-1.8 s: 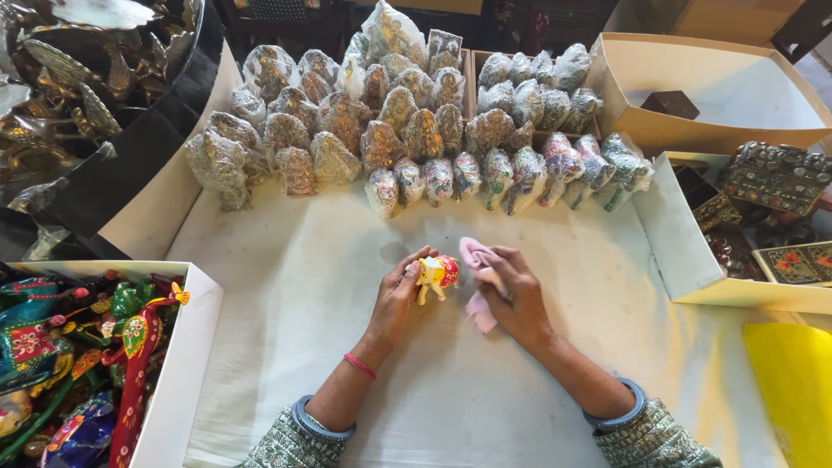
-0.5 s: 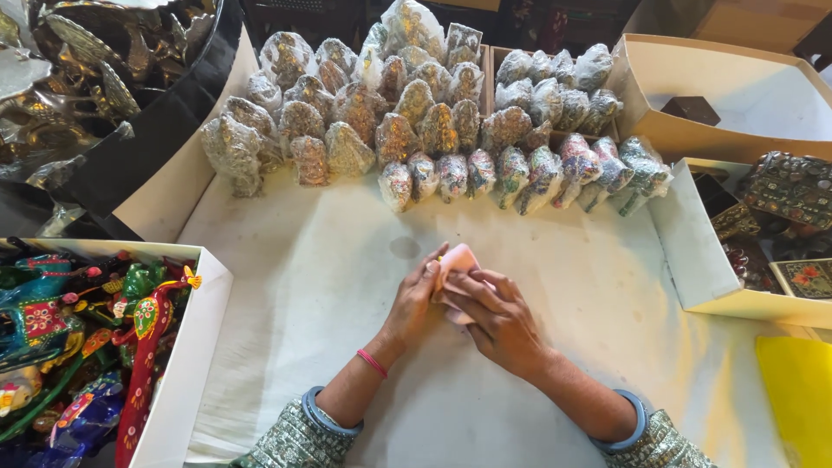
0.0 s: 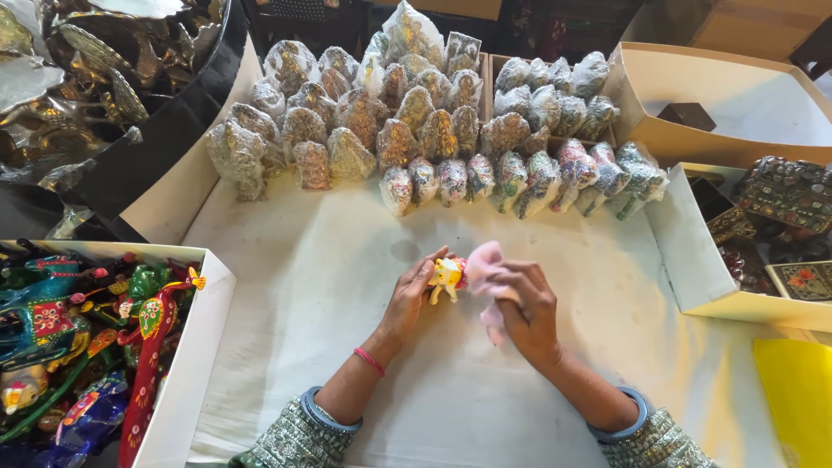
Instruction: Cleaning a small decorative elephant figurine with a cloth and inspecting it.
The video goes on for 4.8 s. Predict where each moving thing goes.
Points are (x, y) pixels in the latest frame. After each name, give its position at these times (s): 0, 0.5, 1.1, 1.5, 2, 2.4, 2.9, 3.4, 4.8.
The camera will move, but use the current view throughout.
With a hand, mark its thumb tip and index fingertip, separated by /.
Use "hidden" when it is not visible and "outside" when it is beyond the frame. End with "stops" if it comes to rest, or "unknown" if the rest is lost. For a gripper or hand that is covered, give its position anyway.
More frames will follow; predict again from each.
pink cleaning cloth: (487, 281) (479, 296) (490, 287) (470, 288) (478, 285) (470, 292) (481, 292) (477, 295) (473, 290)
left hand: (427, 261)/(446, 248) (454, 278)/(448, 253) (454, 308)/(452, 278) (461, 304)/(447, 281) (457, 303)/(444, 278) (454, 303)/(443, 279) (455, 306)/(446, 274) (459, 303)/(442, 279) (457, 310)/(454, 264)
right hand: (502, 301)/(486, 291) (471, 307)/(478, 266) (492, 294)/(494, 274) (485, 300)/(470, 275) (500, 291)/(485, 264) (482, 306)/(463, 288) (491, 292)/(480, 267) (481, 315)/(482, 298) (485, 300)/(475, 266)

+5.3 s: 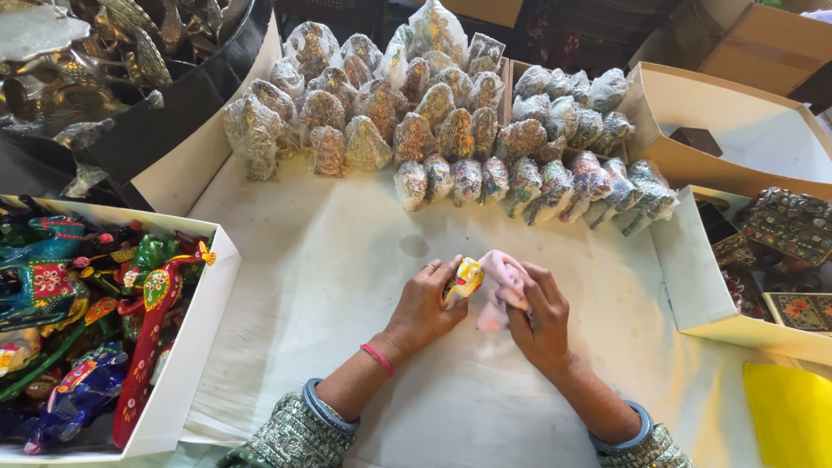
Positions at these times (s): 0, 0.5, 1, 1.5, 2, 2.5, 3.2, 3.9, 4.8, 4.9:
small white, yellow and red elephant figurine: (464, 279) (469, 277) (484, 303) (482, 283) (478, 289) (461, 291) (455, 279) (438, 275) (452, 291) (452, 291)
pink cleaning cloth: (502, 285) (475, 298) (500, 298) (493, 309) (490, 311) (495, 299) (487, 308) (492, 317) (490, 305) (492, 303)
left hand: (464, 301)/(458, 255) (472, 307)/(458, 255) (463, 310)/(476, 279) (467, 284)/(479, 264) (468, 282)/(482, 271) (442, 261)/(481, 269) (439, 261)/(457, 252) (417, 254)/(448, 246) (443, 262)/(469, 261) (441, 264)/(468, 259)
right hand: (515, 296)/(510, 268) (482, 320)/(465, 296) (513, 308)/(503, 277) (494, 305)/(492, 299) (490, 307)/(498, 284) (505, 302)/(507, 274) (482, 316)/(488, 299) (495, 332)/(483, 320) (498, 313)/(492, 288) (503, 312)/(496, 285)

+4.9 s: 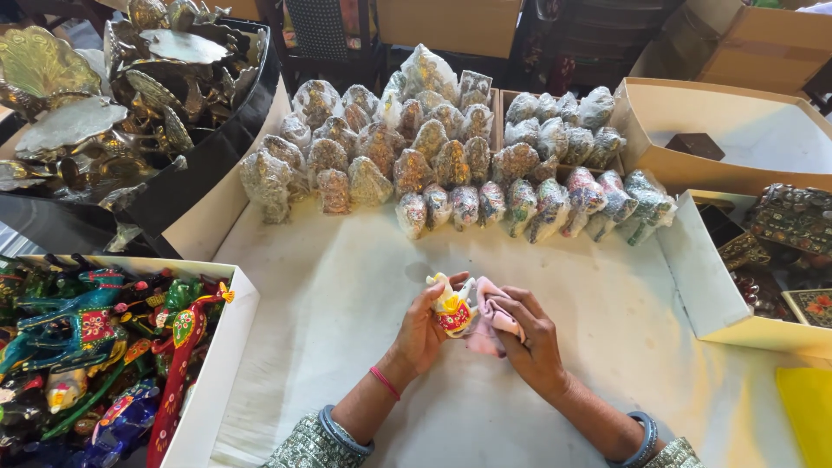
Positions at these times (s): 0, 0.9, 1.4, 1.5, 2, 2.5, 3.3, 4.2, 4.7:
small white, yellow and red elephant figurine: (452, 309) (450, 311) (451, 303) (451, 303) (474, 304) (485, 307) (481, 302) (484, 301) (475, 297)
pink cleaning cloth: (491, 317) (484, 337) (489, 311) (485, 317) (508, 310) (530, 303) (528, 298) (524, 309) (531, 305)
left hand: (439, 284)/(466, 277) (430, 273)/(457, 287) (423, 275)/(455, 282) (425, 276)/(457, 277) (455, 287)/(462, 294) (490, 326)/(486, 299) (481, 322)/(481, 292) (482, 314)/(484, 292) (471, 297)/(481, 298)
right hand: (503, 325)/(493, 300) (485, 340)/(474, 308) (497, 330)/(487, 297) (486, 340)/(475, 292) (494, 314)/(493, 296) (533, 294)/(527, 300) (529, 307)/(526, 293) (501, 312)/(507, 295) (522, 304)/(523, 299)

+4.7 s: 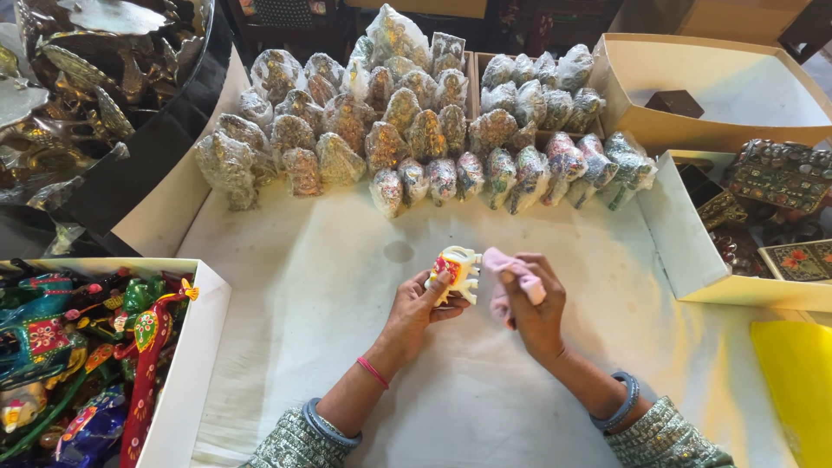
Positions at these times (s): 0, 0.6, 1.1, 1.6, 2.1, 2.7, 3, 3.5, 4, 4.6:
pink cleaning cloth: (510, 279) (488, 287) (496, 280) (469, 292) (472, 335) (473, 289) (486, 295) (486, 295) (473, 312) (467, 296)
left hand: (448, 275)/(459, 275) (448, 275)/(462, 280) (446, 277)/(447, 251) (451, 298)/(442, 254) (448, 299)/(443, 246) (451, 303)/(450, 267) (454, 301)/(453, 265) (455, 298)/(451, 256) (448, 290)/(449, 265) (443, 297)/(452, 263)
right hand: (500, 279)/(502, 273) (481, 298)/(483, 276) (493, 283)/(499, 272) (473, 312)/(461, 278) (464, 331)/(464, 324) (461, 306)/(460, 274) (479, 311)/(476, 282) (474, 309)/(475, 281) (470, 330)/(460, 294) (472, 323)/(454, 291)

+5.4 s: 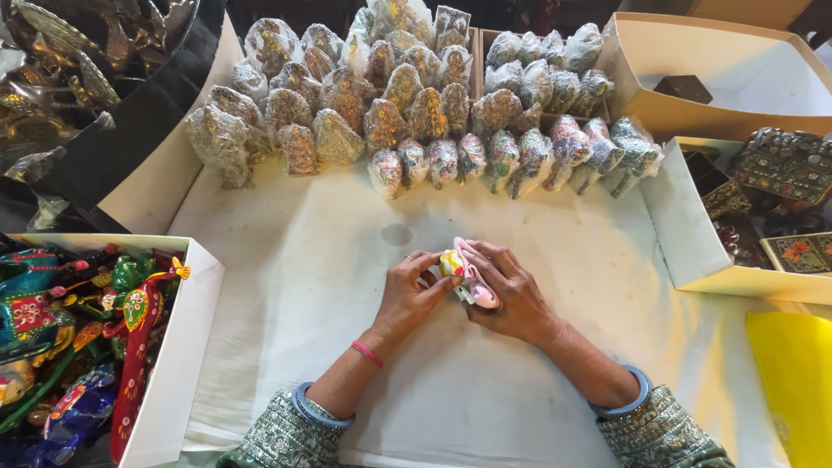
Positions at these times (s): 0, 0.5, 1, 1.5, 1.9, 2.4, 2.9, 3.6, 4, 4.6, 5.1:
small white, yellow and red elephant figurine: (452, 265) (457, 264) (458, 265) (460, 270) (451, 272) (447, 271) (453, 276) (439, 254) (449, 264) (444, 260) (439, 256)
pink cleaning cloth: (473, 277) (488, 278) (495, 281) (497, 287) (484, 270) (477, 266) (486, 278) (478, 282) (476, 279) (463, 298) (484, 277)
left hand: (459, 280)/(450, 258) (463, 282)/(450, 258) (466, 291)/(452, 252) (462, 296)/(454, 254) (458, 292)/(450, 248) (460, 290)/(443, 238) (460, 297)/(449, 240) (449, 277)/(435, 239) (463, 287)/(448, 247) (454, 280)/(438, 244) (453, 276)/(432, 230)
right hand: (472, 302)/(461, 247) (462, 294)/(468, 262) (471, 290)/(477, 262) (475, 285)/(483, 266) (487, 271)/(490, 244) (477, 291)/(463, 267) (487, 289)/(482, 275) (481, 300)/(468, 278) (482, 279)/(477, 245) (465, 316)/(456, 294) (492, 279)/(480, 255)

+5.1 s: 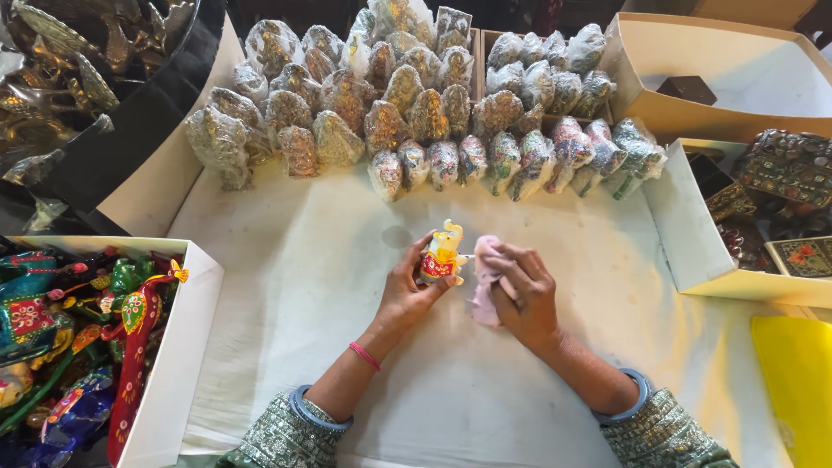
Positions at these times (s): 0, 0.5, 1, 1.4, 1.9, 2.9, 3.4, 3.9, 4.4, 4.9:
small white, yellow and red elephant figurine: (441, 257) (445, 260) (444, 258) (454, 267) (461, 275) (449, 264) (443, 263) (435, 254) (446, 255) (440, 252)
pink cleaning cloth: (486, 279) (478, 287) (500, 281) (491, 299) (495, 306) (483, 311) (472, 294) (485, 298) (457, 304) (471, 291)
left hand: (455, 278)/(434, 231) (458, 283)/(445, 236) (453, 281)/(443, 233) (459, 291)/(459, 241) (461, 296)/(467, 249) (446, 264)/(452, 239) (433, 254)/(442, 240) (420, 248)/(433, 235) (432, 257)/(442, 235) (435, 257)/(432, 228)
right hand: (494, 281)/(483, 257) (488, 294)/(474, 279) (514, 272)/(507, 262) (484, 275)/(480, 263) (482, 279)/(479, 275) (472, 280)/(479, 280) (480, 284)/(472, 267) (484, 276)/(479, 264) (459, 290)/(464, 263) (470, 273)/(483, 258)

